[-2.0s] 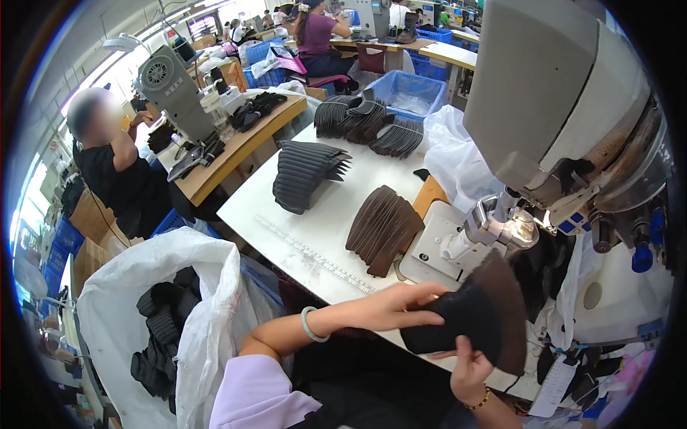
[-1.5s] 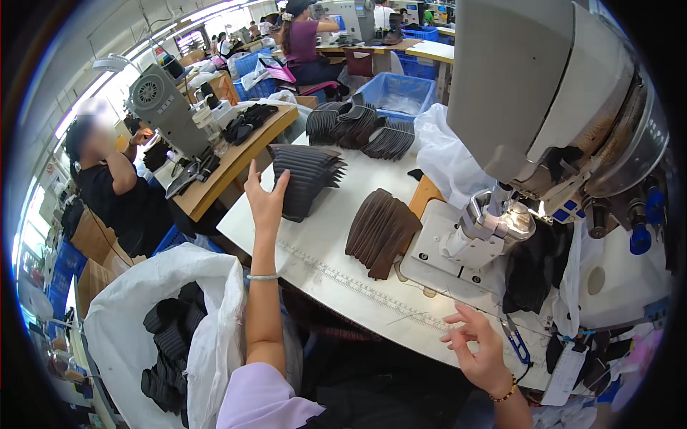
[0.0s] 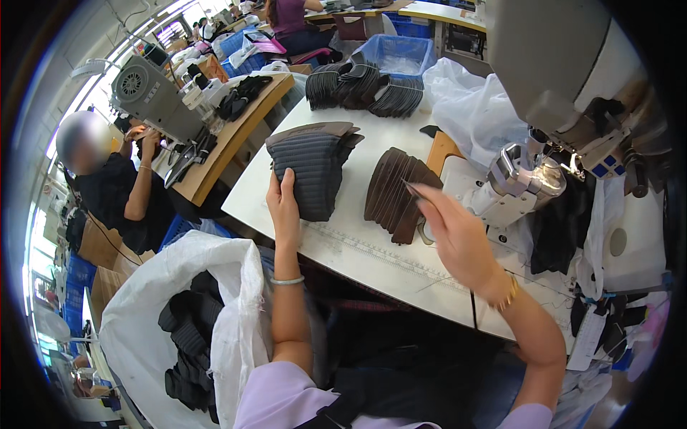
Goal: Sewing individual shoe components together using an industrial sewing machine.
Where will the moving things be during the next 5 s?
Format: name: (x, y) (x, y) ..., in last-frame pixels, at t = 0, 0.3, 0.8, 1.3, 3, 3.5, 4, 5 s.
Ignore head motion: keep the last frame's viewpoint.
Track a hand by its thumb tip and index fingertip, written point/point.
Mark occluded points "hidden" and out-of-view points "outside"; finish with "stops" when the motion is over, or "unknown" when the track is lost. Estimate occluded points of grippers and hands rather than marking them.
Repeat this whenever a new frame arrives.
stack of sewn black and brown shoe pieces: (313, 174) (309, 173) (303, 175) (308, 173) (194, 378) hidden hidden hidden
blue thread snips: (414, 192) (372, 147) (366, 148) hidden (508, 267) (517, 281) stops
left hand: (286, 168)/(290, 159) (282, 174)/(290, 164) (282, 178)/(287, 166) (282, 179)/(288, 166) (199, 379)/(189, 386) (356, 185)/(326, 184) (412, 167)/(394, 149) (423, 166)/(413, 150)
right hand: (425, 215)/(420, 194) (368, 154)/(374, 143) (356, 150)/(369, 148) (358, 145)/(374, 150) (503, 300)/(510, 288) (514, 304)/(515, 292) (561, 262)/(581, 243) (600, 268)/(593, 257)

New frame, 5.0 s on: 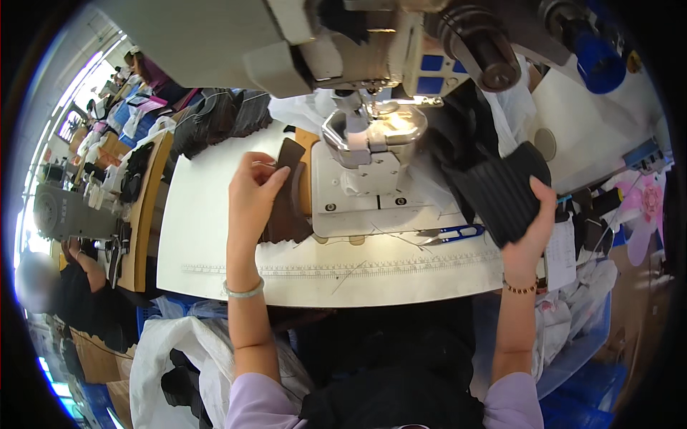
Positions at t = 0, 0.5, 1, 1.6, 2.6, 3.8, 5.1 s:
curved brown leather strip: (289, 164) (329, 237) (338, 204) (332, 249) hidden hidden hidden
black ribbed fabric panel: (505, 194) (389, 166) (364, 160) (358, 210) stops
small gold bobbin: hidden hidden hidden hidden (601, 170) hidden (574, 67)
left hand: (286, 170)/(273, 158) (305, 202)/(324, 189) (324, 188)/(328, 172) (330, 218)/(334, 215) (567, 122)/(635, 101) (636, 107)/(632, 84) (571, 43)/(563, 37)
right hand: (535, 182)/(520, 172) (447, 155)/(431, 172) (457, 229)/(466, 231) (559, 205)/(566, 199) (583, 176)/(608, 161) (646, 120)/(634, 91) (590, 77)/(587, 71)

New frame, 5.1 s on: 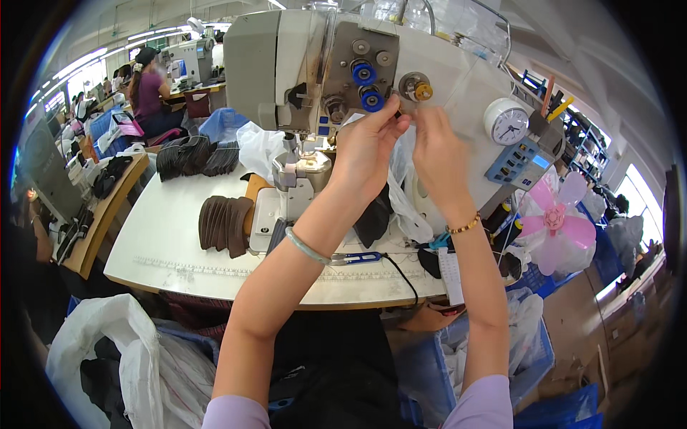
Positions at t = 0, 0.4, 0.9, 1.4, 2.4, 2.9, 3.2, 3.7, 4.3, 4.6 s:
left hand: (392, 101)/(395, 101) (390, 96)/(396, 104) (401, 100)/(406, 101) (354, 99)/(361, 95) (390, 101)/(388, 103) (397, 101)/(398, 105) (396, 100)/(397, 104) (387, 100)/(388, 103) (392, 98)/(396, 104) (392, 100)/(396, 103)
right hand: (416, 117)/(417, 116) (415, 111)/(417, 114) (439, 93)/(435, 107) (386, 99)/(391, 102) (426, 98)/(418, 99) (439, 101)/(438, 112) (434, 101)/(433, 113) (418, 93)/(416, 104) (428, 90)/(423, 102) (426, 94)/(426, 107)

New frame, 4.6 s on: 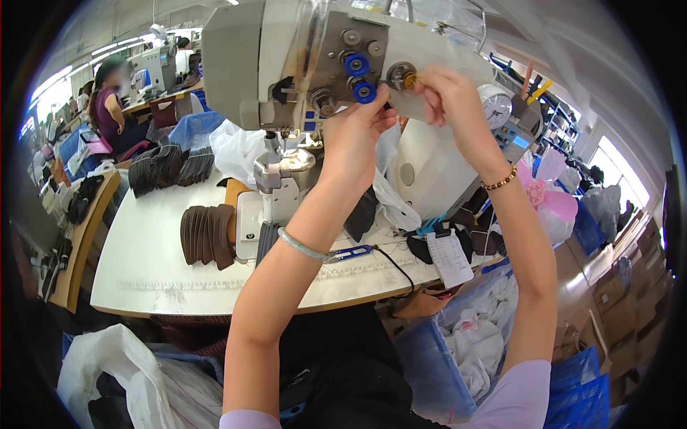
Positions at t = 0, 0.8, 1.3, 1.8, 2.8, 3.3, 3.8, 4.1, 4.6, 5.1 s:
right hand: (416, 84)/(414, 96) (427, 92)/(423, 94) (443, 121)/(441, 124) (467, 65)/(458, 79) (475, 125)/(474, 123) (408, 147)/(408, 142) (402, 68)/(398, 74) (448, 102)/(441, 104) (425, 86)/(427, 91) (404, 83)/(403, 95)

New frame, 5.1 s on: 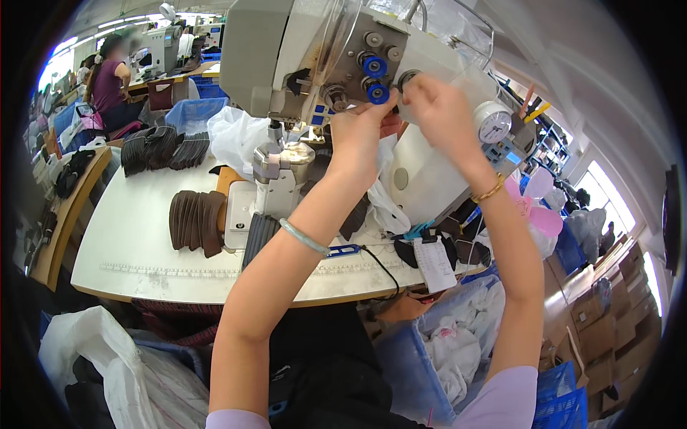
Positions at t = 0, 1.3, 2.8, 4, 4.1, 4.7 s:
small gold bobbin: (394, 110) (400, 112) (417, 145) (495, 204) (490, 188) hidden
left hand: (400, 94)/(396, 104) (400, 95)/(397, 105) (419, 152)/(396, 86) (424, 257)/(423, 261) (420, 275)/(413, 301) outside
right hand: (418, 91)/(414, 103) (439, 108)/(440, 98) (429, 91)/(419, 128) (475, 215)/(470, 210) (492, 192)/(486, 190) (500, 185)/(497, 188)

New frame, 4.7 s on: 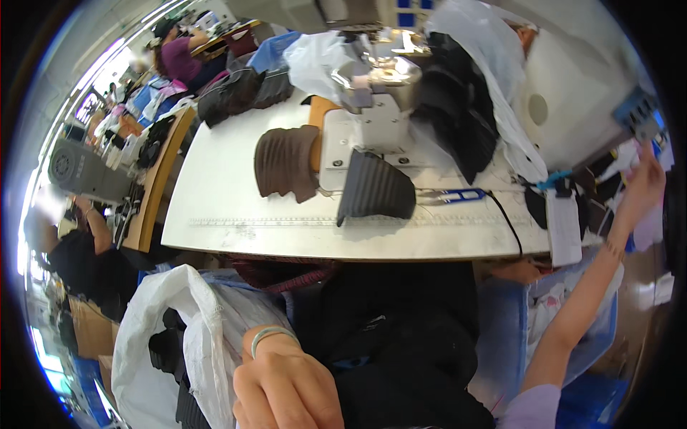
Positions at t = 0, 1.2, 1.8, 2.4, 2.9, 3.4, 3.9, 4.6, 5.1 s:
curved brown leather strip: hidden (298, 123) (356, 146) (385, 146) (396, 141) (399, 141) (406, 142) (398, 142) (387, 141)
black ribbed fabric panel: (376, 189) (414, 126) (415, 131) (423, 133) (429, 134) (428, 126) (432, 130) (426, 123) (407, 114)
left hand: outside (307, 114)/(302, 98) (335, 129)/(357, 99) (355, 129)/(376, 97) (353, 122)/(375, 89) (349, 122)/(375, 89) (351, 125)/(376, 88) (359, 118)/(373, 90) (360, 126)/(374, 108)
right hand: (636, 144)/(632, 145) (408, 128)/(405, 95) (419, 135)/(404, 111) (421, 134)/(404, 111) (416, 142)/(410, 116) (411, 131)/(407, 104) (414, 133)/(418, 112) (421, 134)/(415, 120) (404, 137)/(412, 135)

